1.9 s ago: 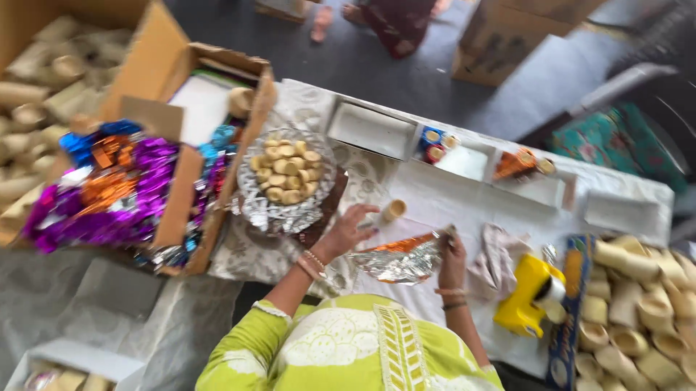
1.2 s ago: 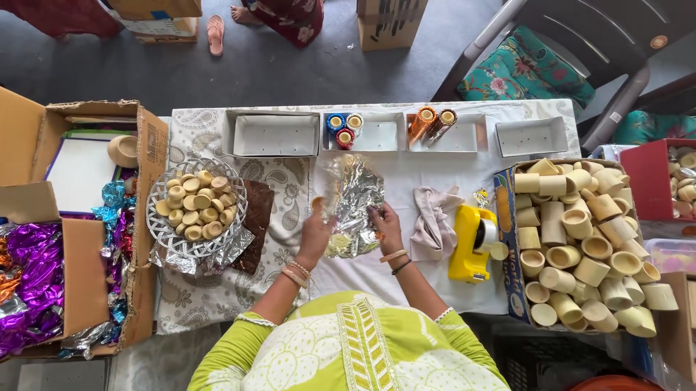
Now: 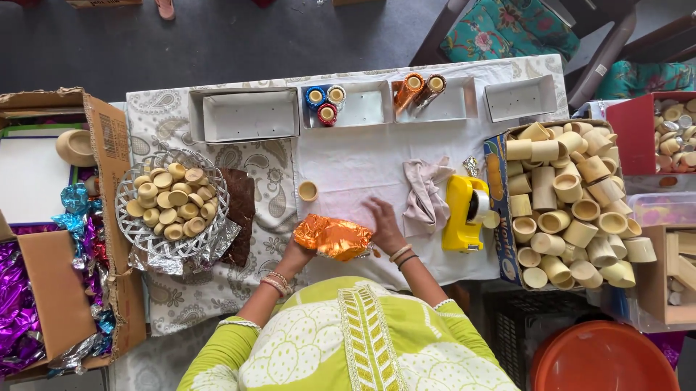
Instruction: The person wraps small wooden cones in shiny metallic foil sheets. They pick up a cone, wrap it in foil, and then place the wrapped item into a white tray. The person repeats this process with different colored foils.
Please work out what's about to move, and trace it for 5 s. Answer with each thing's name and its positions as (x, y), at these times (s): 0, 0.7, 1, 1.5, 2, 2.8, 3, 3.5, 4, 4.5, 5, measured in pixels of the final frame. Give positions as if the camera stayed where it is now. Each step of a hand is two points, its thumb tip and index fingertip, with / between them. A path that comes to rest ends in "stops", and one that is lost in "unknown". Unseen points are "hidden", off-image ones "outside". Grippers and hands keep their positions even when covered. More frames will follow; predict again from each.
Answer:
orange and silver foil sheet: (333, 237) (344, 221) (344, 218) (343, 220) (344, 217) (334, 212) (333, 199) (331, 198) (329, 198) (326, 187) (329, 188)
small hollow wooden cone: (308, 191) (308, 191) (308, 191) (308, 191) (308, 191) (338, 180) (334, 199) (329, 197) (327, 196) (326, 198) hidden
left hand: (319, 247)/(311, 226) (332, 245)/(341, 225) (333, 248)/(341, 211) (334, 245)/(328, 207) (335, 243)/(328, 208) (329, 229)/(323, 190) (327, 221)/(318, 179) (319, 210)/(313, 188) (308, 241)/(313, 225) (308, 209)/(305, 207) (311, 193)/(305, 191)
right hand: (364, 227)/(366, 200) (351, 199)/(357, 186) (363, 185)/(366, 181) (349, 206)/(358, 176) (369, 186)/(377, 162) (336, 195)/(341, 171) (335, 215)/(337, 190) (338, 211)/(335, 189) (339, 209)/(334, 191) (342, 201)/(333, 194) (345, 199)/(344, 194)

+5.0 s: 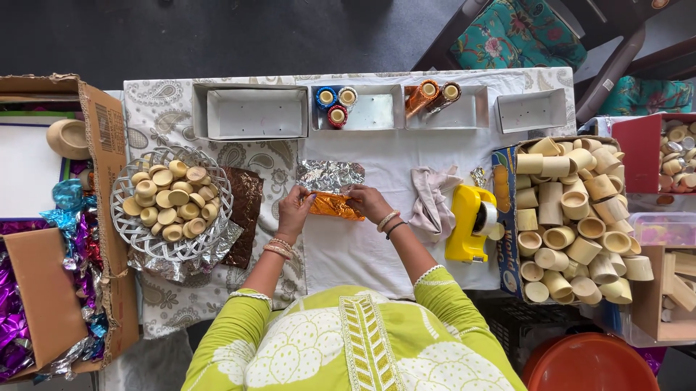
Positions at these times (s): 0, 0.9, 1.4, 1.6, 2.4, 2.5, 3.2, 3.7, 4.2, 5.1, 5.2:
left hand: (313, 196)/(307, 194) (332, 218)/(332, 201) (317, 209)/(300, 189) (308, 208)/(293, 193) (305, 199)/(308, 194) (306, 201)/(313, 194) (310, 211)/(308, 205) (311, 196)/(307, 199) (310, 193)/(303, 193) (328, 203)/(317, 199) (328, 202)/(318, 199)
right hand: (347, 203)/(346, 198) (347, 196)/(349, 191) (347, 200)/(350, 196) (349, 198)/(352, 194) (362, 198)/(359, 194) (360, 201)/(354, 195) (358, 212)/(361, 208) (356, 198)/(360, 201) (355, 199)/(362, 199) stops

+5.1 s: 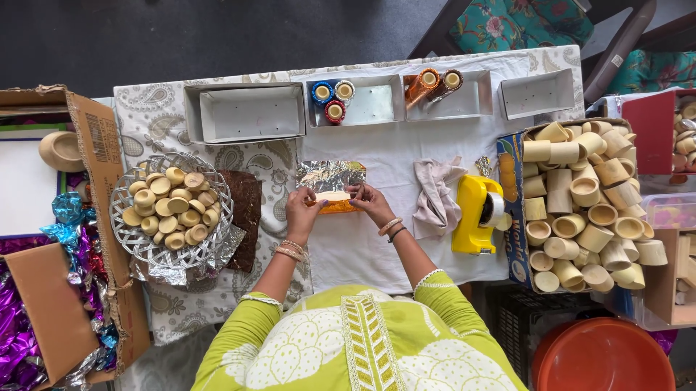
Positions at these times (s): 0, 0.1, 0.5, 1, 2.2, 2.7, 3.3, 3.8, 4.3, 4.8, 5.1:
left hand: (326, 202)/(314, 198) (325, 201)/(315, 199) (325, 204)/(315, 202) (318, 201)/(316, 197) (316, 200)/(314, 197) (310, 195)/(310, 196) (333, 220)/(340, 198) (325, 213)/(339, 195) (323, 207)/(337, 192) stops
right hand: (350, 201)/(359, 201) (351, 202)/(360, 202) (351, 202)/(358, 200) (352, 202)/(356, 199) (350, 201)/(346, 195) (352, 200)/(345, 195) (352, 197)/(346, 191) (368, 195)/(362, 191) (465, 230)/(470, 226) (487, 229)/(488, 227) (485, 233)/(486, 231)

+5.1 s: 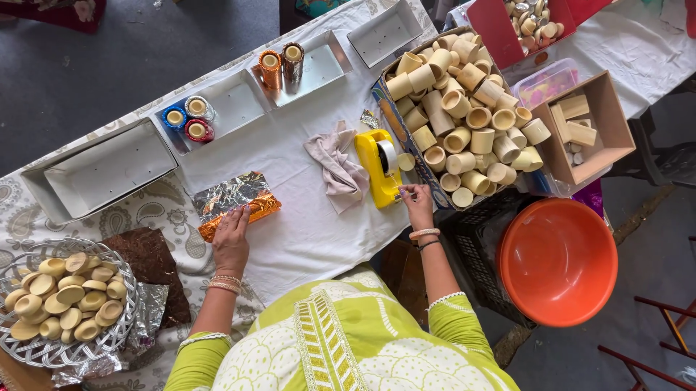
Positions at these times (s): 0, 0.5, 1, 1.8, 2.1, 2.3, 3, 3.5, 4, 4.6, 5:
orange and silver foil sheet: (235, 205) (236, 207) (235, 207) (238, 209) (238, 211) (240, 210) (239, 208) (240, 210) (240, 214) (244, 221) (238, 222)
left hand: (237, 227)/(247, 208) (237, 227)/(248, 208) (236, 229)/(246, 209) (241, 236)/(251, 215) (243, 237)/(252, 217) (243, 238)/(252, 217) (244, 237)/(252, 217) (241, 236)/(250, 217) (240, 235)/(246, 215) (239, 232)/(243, 216) (228, 225)/(216, 204)
right hand: (401, 191)/(401, 188) (408, 195)/(412, 189) (405, 201)/(405, 199) (287, 210)/(290, 208) (255, 206)/(256, 204) (254, 208)/(256, 204) (264, 197)/(260, 198) (267, 197)/(254, 193) (249, 193)/(243, 189) (259, 217)/(251, 215) (259, 220)/(250, 213)

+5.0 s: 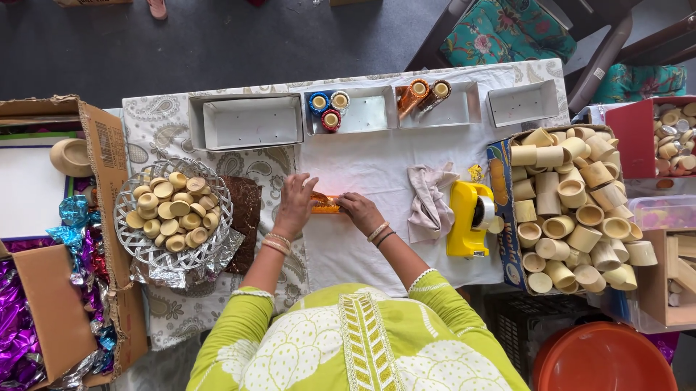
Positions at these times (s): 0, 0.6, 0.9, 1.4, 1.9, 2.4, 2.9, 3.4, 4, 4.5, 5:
left hand: (316, 202)/(316, 180) (299, 209)/(305, 206) (307, 213)/(309, 198) (312, 210)/(320, 198) (312, 211)/(321, 198) (311, 210)/(321, 198) (310, 212)/(330, 199) (312, 212)/(329, 200) (309, 212)/(325, 199) (309, 212)/(325, 199) (319, 220)/(329, 192)
right hand: (341, 209)/(337, 200) (341, 205)/(338, 200) (343, 204)/(341, 202) (345, 208)/(341, 204) (342, 213)/(334, 207) (342, 219)/(337, 214) (346, 218)/(334, 202) (354, 224)/(342, 210) (346, 218)/(332, 206) (341, 215)/(337, 204) (334, 216)/(337, 194)

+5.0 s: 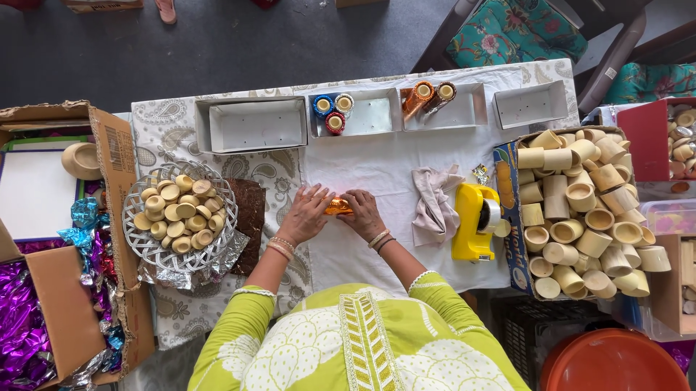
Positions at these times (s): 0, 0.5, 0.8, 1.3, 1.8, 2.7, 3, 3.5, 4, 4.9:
orange and silver foil sheet: (336, 206) (355, 191) (358, 180) (349, 180) stops
left hand: (324, 221)/(333, 193) (346, 209)/(343, 185) (358, 202)/(348, 174) (347, 185)/(348, 169) (346, 179)/(345, 167) (344, 172)/(345, 161) (341, 178)/(342, 159) (345, 175)/(349, 162) (346, 177)/(345, 174) (343, 195)/(347, 178)
right hand: (339, 218)/(341, 195) (358, 205)/(368, 192) (353, 193)/(363, 172) (347, 192)/(352, 170) (355, 179)/(358, 166) (350, 174)/(352, 158) (351, 173)/(347, 164) (353, 174)/(352, 168) (350, 178)/(352, 172) (357, 194)/(353, 179)

